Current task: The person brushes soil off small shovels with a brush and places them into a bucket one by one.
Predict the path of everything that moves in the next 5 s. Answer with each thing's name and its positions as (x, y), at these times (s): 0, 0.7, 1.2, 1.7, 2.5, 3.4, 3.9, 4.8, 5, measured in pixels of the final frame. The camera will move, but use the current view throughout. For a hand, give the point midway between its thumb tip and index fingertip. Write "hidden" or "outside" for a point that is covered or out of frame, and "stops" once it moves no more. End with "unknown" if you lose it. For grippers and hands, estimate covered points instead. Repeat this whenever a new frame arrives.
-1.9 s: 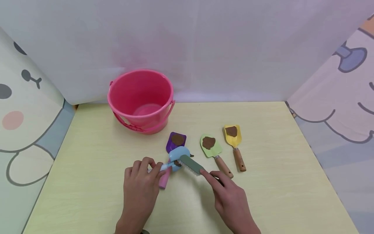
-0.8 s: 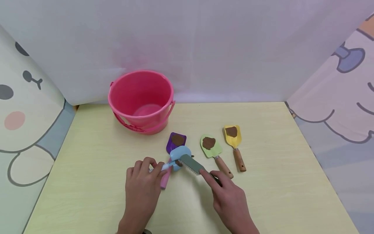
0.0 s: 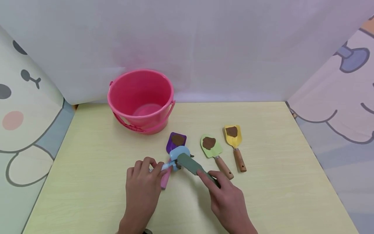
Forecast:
light blue toy shovel: (175, 161) (174, 161) (174, 161) (173, 162) (171, 163) (170, 162) (171, 162) (160, 157) (149, 148)
dark green brush: (196, 168) (194, 169) (200, 165) (201, 165) (200, 165) (207, 165) (202, 165) (205, 167) (205, 169)
left hand: (163, 172) (163, 172) (162, 172) (162, 173) (159, 173) (158, 172) (159, 173) (147, 169) (135, 161)
right hand: (205, 183) (202, 185) (206, 184) (206, 181) (206, 182) (212, 179) (208, 180) stops

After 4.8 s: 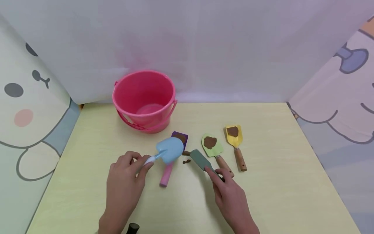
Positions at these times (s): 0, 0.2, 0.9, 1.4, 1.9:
light blue toy shovel: (162, 153) (151, 144) (125, 100) (141, 95) (146, 100)
left hand: (149, 165) (137, 156) (108, 105) (126, 99) (137, 102)

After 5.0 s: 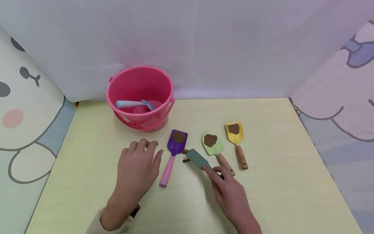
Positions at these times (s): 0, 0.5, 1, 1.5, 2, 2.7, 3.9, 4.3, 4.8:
purple shovel with pink handle: (173, 155) (173, 155) (173, 156) (171, 155) (170, 157) (173, 163) (177, 167) stops
left hand: (157, 152) (169, 165) (169, 170) (164, 164) (166, 164) (169, 172) (173, 176) stops

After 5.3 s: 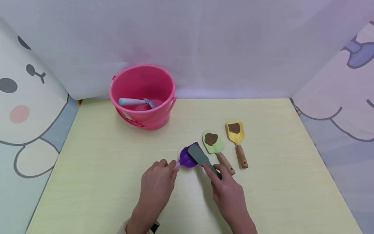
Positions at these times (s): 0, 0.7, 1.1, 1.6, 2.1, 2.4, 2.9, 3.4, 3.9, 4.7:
dark green brush: (203, 160) (206, 158) (207, 157) (210, 156) (205, 158) (206, 156) (206, 156) (203, 158) stops

